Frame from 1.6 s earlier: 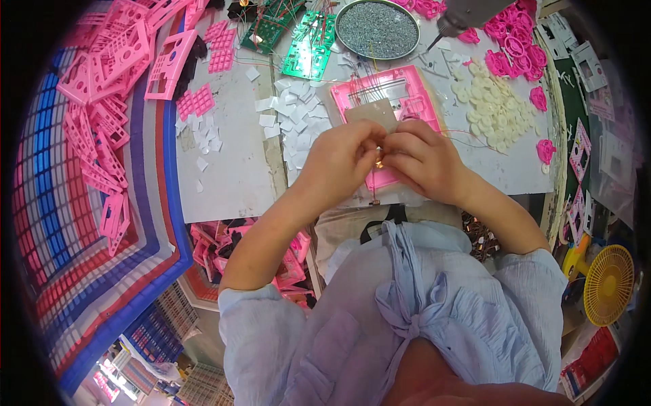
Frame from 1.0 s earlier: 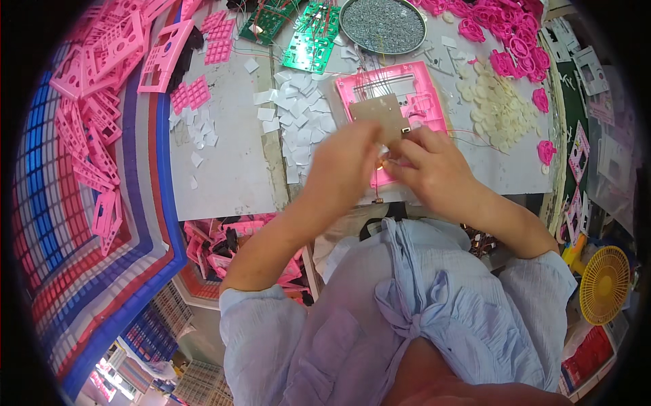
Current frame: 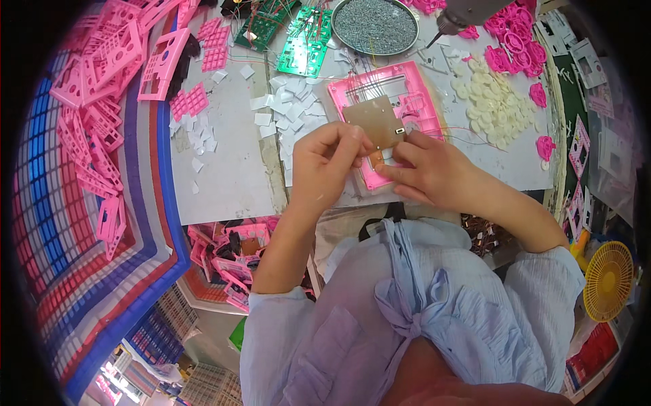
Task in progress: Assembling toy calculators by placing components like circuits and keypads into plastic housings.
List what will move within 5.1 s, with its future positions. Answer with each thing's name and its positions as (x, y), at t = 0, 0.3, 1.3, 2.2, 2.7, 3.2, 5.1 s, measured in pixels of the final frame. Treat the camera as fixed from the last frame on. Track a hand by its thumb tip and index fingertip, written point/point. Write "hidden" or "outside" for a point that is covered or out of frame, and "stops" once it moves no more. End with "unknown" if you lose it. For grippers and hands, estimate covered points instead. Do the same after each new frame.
left hand: (351, 129)/(368, 147) (365, 152)/(383, 169) (400, 182)/(412, 169) (402, 187)/(431, 166) (403, 186)/(433, 166) (356, 102)/(349, 93) (392, 106)/(388, 101)
right hand: (399, 188)/(388, 170) (407, 171)/(397, 147) (437, 168)/(442, 159) (448, 178)/(440, 160) (379, 87)/(386, 79) (380, 83)/(387, 76) (405, 126)/(413, 120)

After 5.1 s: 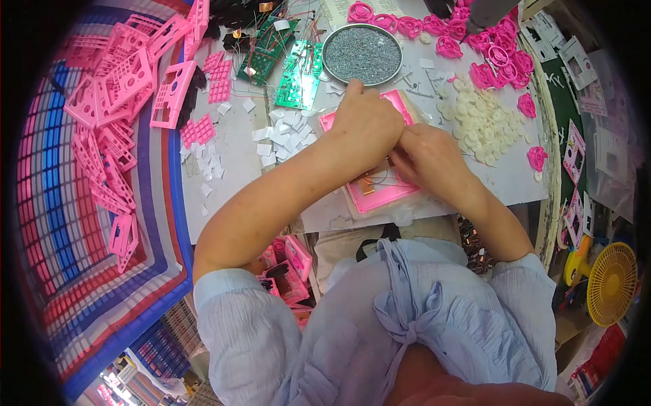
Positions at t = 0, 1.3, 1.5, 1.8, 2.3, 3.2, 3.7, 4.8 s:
small metal contact on thin wire: hidden (381, 116) (379, 122) (380, 132) (379, 130) (350, 112) (351, 129) (351, 128)
left hand: (380, 134)/(377, 129) (374, 120)/(364, 115) (373, 119)/(362, 117) (370, 119)/(361, 118) (371, 119)/(367, 115) (349, 122)/(345, 116) (347, 133)/(345, 129) (340, 138)/(341, 133)
right hand: (392, 152)/(399, 146) (390, 133)/(389, 122) (385, 131)/(388, 123) (395, 141)/(390, 134) (401, 144)/(390, 132) (361, 119)/(358, 106) (339, 44)/(335, 25) (387, 157)/(354, 122)

